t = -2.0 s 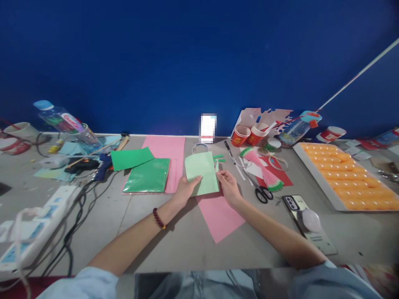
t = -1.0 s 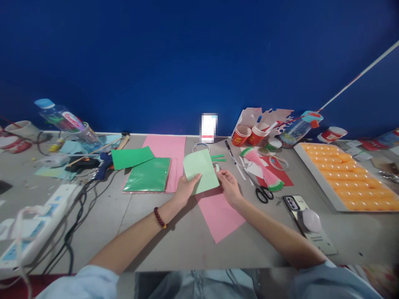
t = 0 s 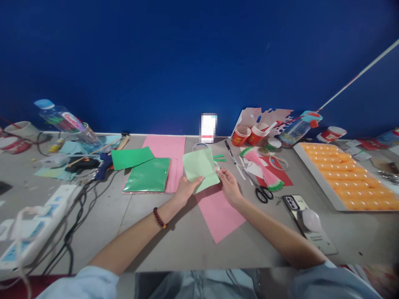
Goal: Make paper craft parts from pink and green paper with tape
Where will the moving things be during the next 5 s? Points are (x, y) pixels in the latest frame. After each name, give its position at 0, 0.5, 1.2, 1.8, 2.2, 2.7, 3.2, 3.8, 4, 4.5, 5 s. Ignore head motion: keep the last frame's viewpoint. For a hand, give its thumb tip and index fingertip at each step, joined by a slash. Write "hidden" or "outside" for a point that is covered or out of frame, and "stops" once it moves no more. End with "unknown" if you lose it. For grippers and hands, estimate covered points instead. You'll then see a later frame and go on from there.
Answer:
light green paper sheet: (201, 170) (199, 168) (200, 167) (199, 168) (199, 167) (198, 167) (197, 167) (195, 169) (195, 168) (202, 172) (208, 182)
thin light green paper strip: hidden hidden hidden hidden hidden (217, 167) (223, 166) (209, 148) (211, 159) (210, 160) (208, 161)
left hand: (205, 176)/(202, 172) (204, 175)/(201, 171) (205, 176)/(202, 172) (205, 176)/(201, 170) (205, 177)/(201, 171) (204, 175)/(201, 171) (203, 176)/(200, 170) (192, 173)/(192, 170) (191, 172)/(191, 171) (198, 177)/(197, 174) (194, 174)/(200, 172)
right hand: (220, 171)/(219, 175) (219, 170)/(216, 176) (219, 171)/(219, 175) (218, 172)/(219, 176) (219, 172)/(219, 176) (219, 172)/(219, 176) (222, 169)/(224, 172) (215, 154)/(212, 151) (219, 161)/(218, 159) (213, 161)/(213, 167) (211, 175)/(213, 172)

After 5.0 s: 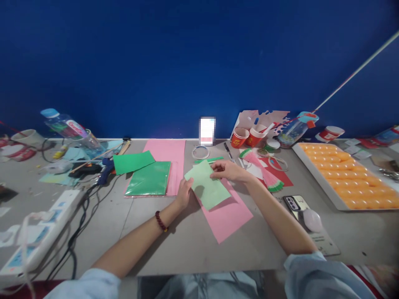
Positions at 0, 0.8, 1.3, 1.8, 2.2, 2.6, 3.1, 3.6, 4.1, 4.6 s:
light green paper sheet: (208, 184) (210, 201) (210, 189) (214, 201) (217, 200) (213, 207) stops
left hand: (193, 177)/(200, 175) (208, 182)/(205, 184) (198, 174)/(196, 178) (209, 189)/(208, 194) (208, 194)/(215, 193) (209, 191)/(208, 198) stops
right hand: (210, 177)/(212, 174) (209, 192)/(218, 189) (214, 177)/(217, 182) (214, 187)/(218, 192) (221, 178)/(224, 182) (217, 184)/(217, 187) (213, 189)/(212, 190) (222, 185)/(220, 187) (224, 176)/(221, 177) (213, 189)/(212, 189)

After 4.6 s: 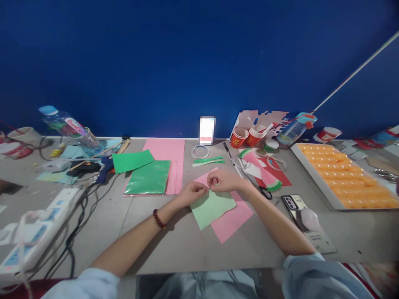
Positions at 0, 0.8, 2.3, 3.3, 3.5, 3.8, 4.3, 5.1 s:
light green paper sheet: (212, 207) (213, 204) (213, 205) (227, 191) (228, 188) (230, 185) (222, 205) (211, 206)
left hand: (209, 191)/(207, 197) (209, 189)/(206, 196) (208, 189)/(205, 188) stops
right hand: (212, 189)/(212, 189) (228, 177)/(225, 178) (216, 183)/(216, 185) (228, 171)/(228, 173) (231, 169)/(232, 171) (235, 168)/(236, 170) (220, 187)/(220, 188) (214, 184)/(214, 186)

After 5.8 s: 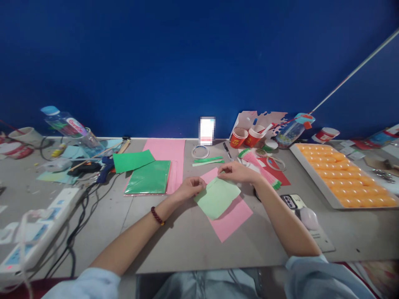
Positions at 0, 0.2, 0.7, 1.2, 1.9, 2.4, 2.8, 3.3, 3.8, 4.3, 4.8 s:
light green paper sheet: (218, 197) (223, 193) (229, 187) (229, 183) (206, 206) (202, 209) (200, 208) (205, 208) (207, 208) (203, 205) (198, 205)
left hand: (207, 188)/(205, 189) (207, 188)/(204, 188) (208, 189)/(204, 189) (207, 186)/(204, 188) (209, 183)/(212, 176) (205, 182)/(205, 174) (205, 179)/(200, 176) (203, 179)/(200, 175) (204, 179)/(201, 176) (203, 177)/(201, 181) (202, 176)/(201, 180)
right hand: (219, 176)/(220, 179) (224, 172)/(225, 174) (232, 167)/(233, 169) (232, 167)/(231, 168) (207, 182)/(204, 183) (205, 178)/(204, 173) (203, 181)/(201, 183) (204, 183)/(203, 179) (204, 181)/(207, 179) (203, 177)/(204, 178) (203, 176)/(204, 178)

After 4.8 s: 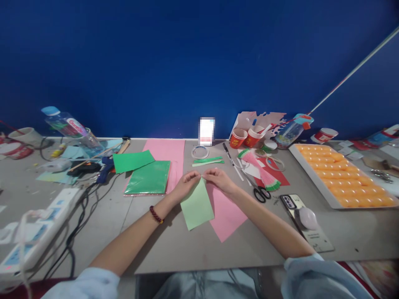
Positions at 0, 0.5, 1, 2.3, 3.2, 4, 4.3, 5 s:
light green paper sheet: (198, 205) (199, 206) (202, 206) (202, 203) (205, 203) stops

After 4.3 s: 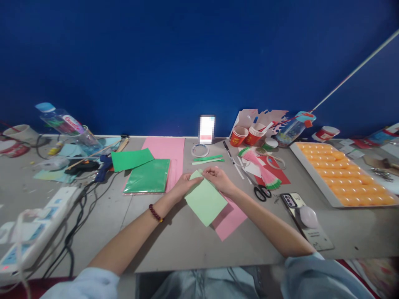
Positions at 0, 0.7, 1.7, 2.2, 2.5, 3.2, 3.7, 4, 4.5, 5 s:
light green paper sheet: (206, 200) (205, 200) (206, 198) (205, 198) (205, 197) (205, 196) (206, 194) stops

